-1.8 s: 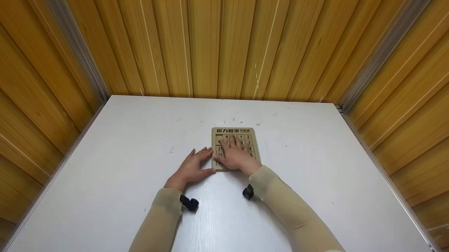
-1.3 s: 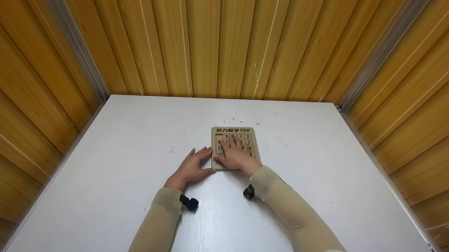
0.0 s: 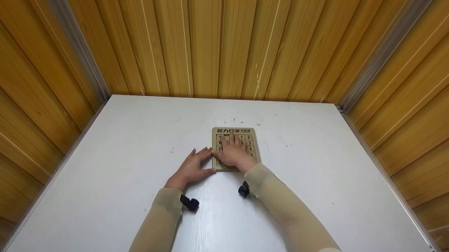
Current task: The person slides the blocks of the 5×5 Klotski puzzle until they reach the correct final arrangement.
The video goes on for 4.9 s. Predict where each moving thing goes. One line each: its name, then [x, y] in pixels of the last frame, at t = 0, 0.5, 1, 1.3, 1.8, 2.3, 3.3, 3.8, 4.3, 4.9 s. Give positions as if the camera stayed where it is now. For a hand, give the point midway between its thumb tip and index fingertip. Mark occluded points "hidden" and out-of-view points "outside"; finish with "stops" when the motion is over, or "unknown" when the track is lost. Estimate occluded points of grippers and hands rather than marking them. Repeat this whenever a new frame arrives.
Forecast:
right hand: [221, 145] [222, 144] [233, 144] [233, 143] unknown

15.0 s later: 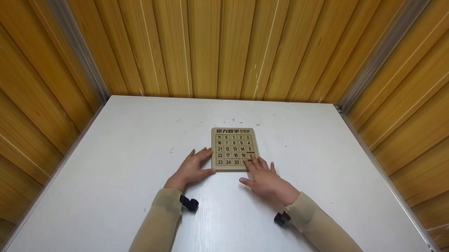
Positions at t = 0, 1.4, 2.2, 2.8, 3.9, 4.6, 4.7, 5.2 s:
right hand: [247, 171] [243, 176] [240, 176] [230, 179] unknown

